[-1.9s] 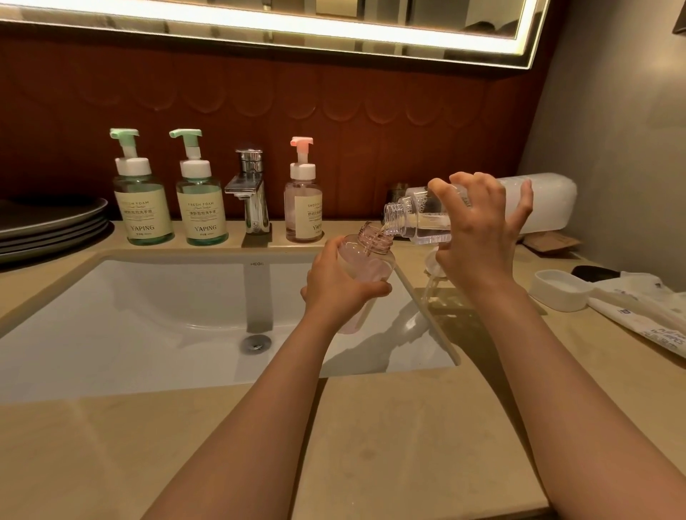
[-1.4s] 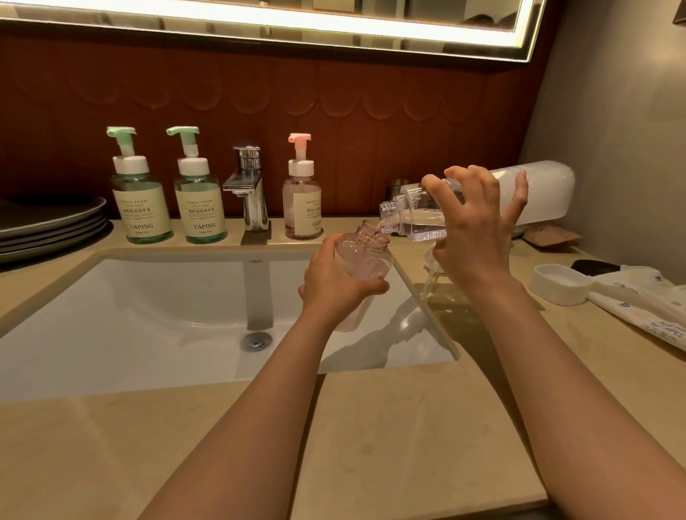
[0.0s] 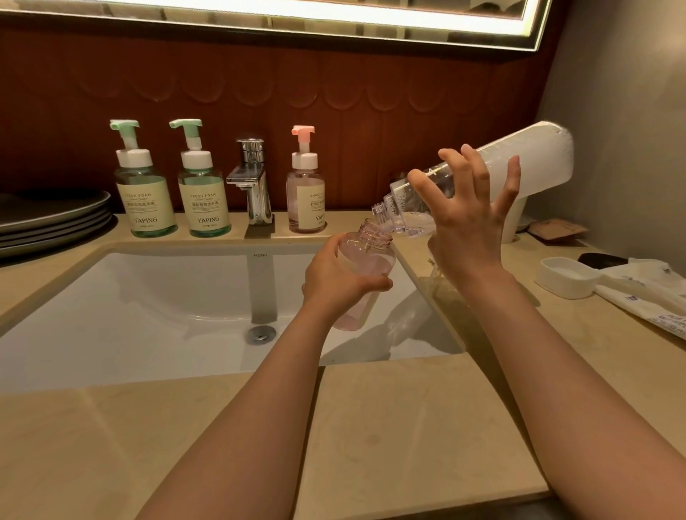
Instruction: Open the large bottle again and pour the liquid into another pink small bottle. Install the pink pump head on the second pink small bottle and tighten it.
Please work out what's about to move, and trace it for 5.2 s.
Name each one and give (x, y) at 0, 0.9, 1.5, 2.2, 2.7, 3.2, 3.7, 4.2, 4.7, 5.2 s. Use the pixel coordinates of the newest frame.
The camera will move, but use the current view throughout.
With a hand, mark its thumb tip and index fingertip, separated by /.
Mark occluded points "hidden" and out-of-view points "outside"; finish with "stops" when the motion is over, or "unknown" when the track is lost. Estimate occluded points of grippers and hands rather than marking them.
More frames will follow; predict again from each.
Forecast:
large clear bottle: (482, 177) (485, 148) (485, 146) (481, 161) (465, 201) (517, 203) (535, 210) (541, 206) stops
small pink bottle: (363, 270) (374, 285) (374, 287) (374, 281) (375, 263) (391, 239) (385, 252) (400, 251) (392, 260) (379, 266)
pink pump head: (438, 254) (438, 254) (438, 254) (438, 254) (438, 254) (438, 254) (438, 254) (438, 254) (430, 249) (483, 162)
left hand: (395, 275)/(348, 229) (404, 291)/(370, 245) (405, 293)/(374, 247) (406, 285)/(370, 240) (407, 263)/(360, 217) (425, 230)/(370, 199) (418, 247)/(365, 214) (436, 248)/(383, 212) (427, 263)/(375, 220) (411, 270)/(361, 231)
right hand: (446, 217)/(422, 169) (444, 192)/(409, 169) (443, 190)/(408, 170) (448, 200)/(422, 164) (437, 221)/(443, 161) (481, 206)/(538, 179) (506, 201)/(571, 191) (491, 191)/(494, 168) (429, 243)/(436, 239) (488, 152)/(498, 144)

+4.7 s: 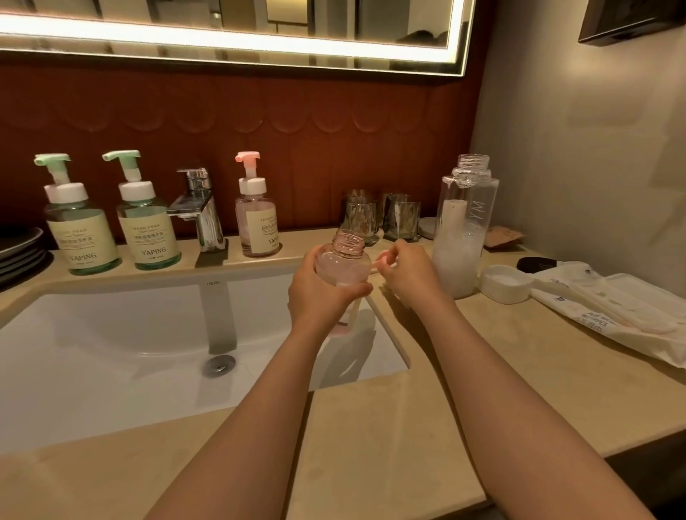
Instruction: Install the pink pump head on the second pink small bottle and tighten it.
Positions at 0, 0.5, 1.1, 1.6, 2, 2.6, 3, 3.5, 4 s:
small pink bottle: (341, 281) (330, 287) (338, 290) (330, 281) (338, 282) (361, 282) (363, 286) (404, 281) (401, 276)
pink pump head: (384, 264) (422, 180) (417, 173) (352, 214) (348, 221) (368, 215) (371, 220) (406, 211) (403, 210)
left hand: (373, 282)/(323, 243) (360, 290)/(311, 254) (366, 298)/(323, 254) (360, 281)/(315, 245) (367, 270)/(324, 238) (387, 264)/(345, 235) (391, 271)/(346, 240) (433, 269)/(388, 232) (430, 270)/(382, 232)
right hand: (377, 261)/(384, 256) (417, 176)/(427, 167) (406, 172)/(427, 169) (341, 221)/(361, 186) (336, 233)/(342, 199) (346, 226)/(359, 194) (348, 229)/(365, 195) (371, 227)/(384, 196) (411, 218)/(393, 195)

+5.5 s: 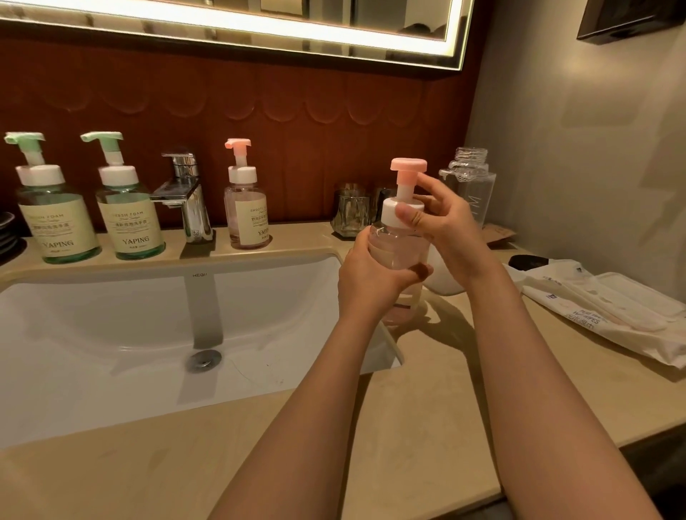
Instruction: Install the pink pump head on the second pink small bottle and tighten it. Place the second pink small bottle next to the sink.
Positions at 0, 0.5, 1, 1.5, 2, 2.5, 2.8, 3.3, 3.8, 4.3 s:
small pink bottle: (397, 270) (386, 268) (382, 261) (323, 216) (307, 216) stops
pink pump head: (403, 204) (388, 201) (386, 195) (330, 163) (306, 170) stops
left hand: (429, 260)/(374, 225) (397, 244)/(357, 221) (411, 271)/(368, 223) (344, 224)/(308, 202) (302, 238)/(295, 210) (323, 222)/(301, 205) (313, 216)/(282, 196) (304, 211)/(292, 193) (303, 216)/(287, 188) (306, 223)/(290, 191)
right hand: (392, 209)/(406, 175) (373, 209)/(389, 181) (370, 208)/(390, 182) (312, 202)/(339, 191) (307, 205)/(325, 188) (312, 215)/(333, 195) (300, 190)/(330, 175) (308, 192)/(328, 181) (327, 180)/(328, 185) (321, 183)/(325, 187)

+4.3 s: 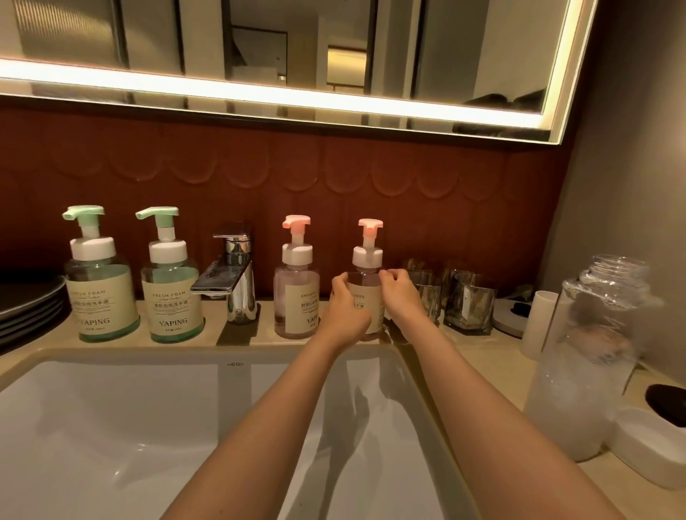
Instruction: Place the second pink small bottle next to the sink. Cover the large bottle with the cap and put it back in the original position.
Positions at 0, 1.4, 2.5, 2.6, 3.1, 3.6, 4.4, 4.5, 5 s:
large clear bottle: (587, 359) (587, 359) (581, 359) (571, 345) (519, 349) (544, 351) (568, 368) stops
white bottle cap: (648, 446) (648, 446) (608, 374) (604, 367) (669, 271) (612, 271) (603, 273) (605, 275) (610, 275)
left hand: (364, 316)/(348, 274) (509, 358)/(479, 302) (620, 385)/(531, 335) (605, 380)/(523, 327) (520, 380)/(479, 315) (569, 378)/(500, 312) (607, 388)/(537, 328) stops
right hand: (384, 267)/(386, 268) (594, 340)/(554, 333) (586, 414)/(589, 374) (583, 371)/(605, 338) outside (659, 265)/(638, 229) (617, 258)/(631, 248) (627, 254)/(636, 250) (629, 260)/(642, 250)

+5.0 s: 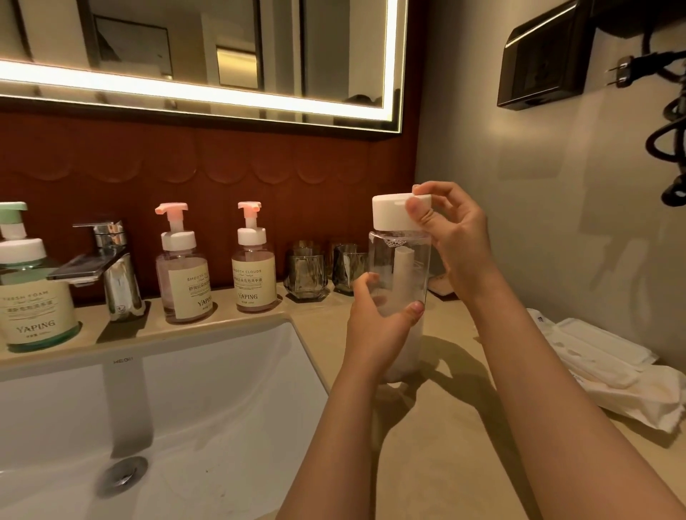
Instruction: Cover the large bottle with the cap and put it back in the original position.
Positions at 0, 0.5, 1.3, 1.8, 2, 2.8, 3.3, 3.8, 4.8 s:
right hand: (406, 198)/(412, 190) (402, 197)/(424, 185) (384, 206)/(406, 186) (399, 197)/(395, 185) (424, 189)/(411, 179) (406, 193)/(404, 195) (409, 195)/(409, 178) (392, 208)/(417, 182) (390, 210)/(409, 184)

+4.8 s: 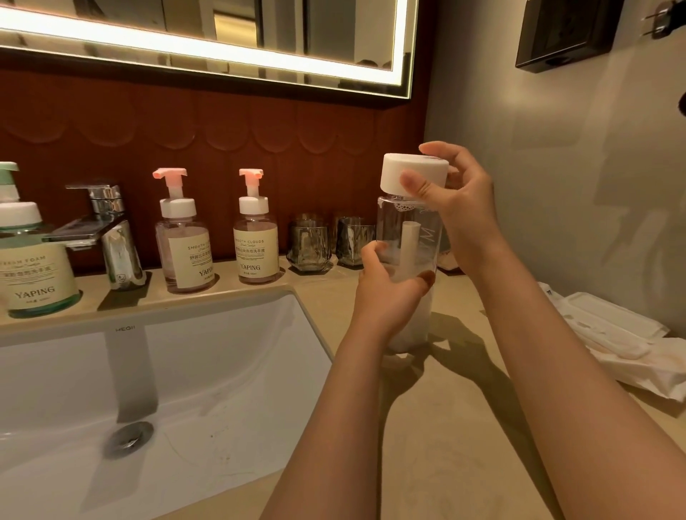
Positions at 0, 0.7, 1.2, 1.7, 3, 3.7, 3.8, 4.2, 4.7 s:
right hand: (401, 172)/(421, 145) (410, 159)/(425, 137) (411, 166)/(425, 147) (425, 154)/(428, 152) (411, 160)/(432, 152) (407, 163)/(419, 158) (396, 168)/(433, 150) (423, 164)/(423, 151) (395, 175)/(445, 146)

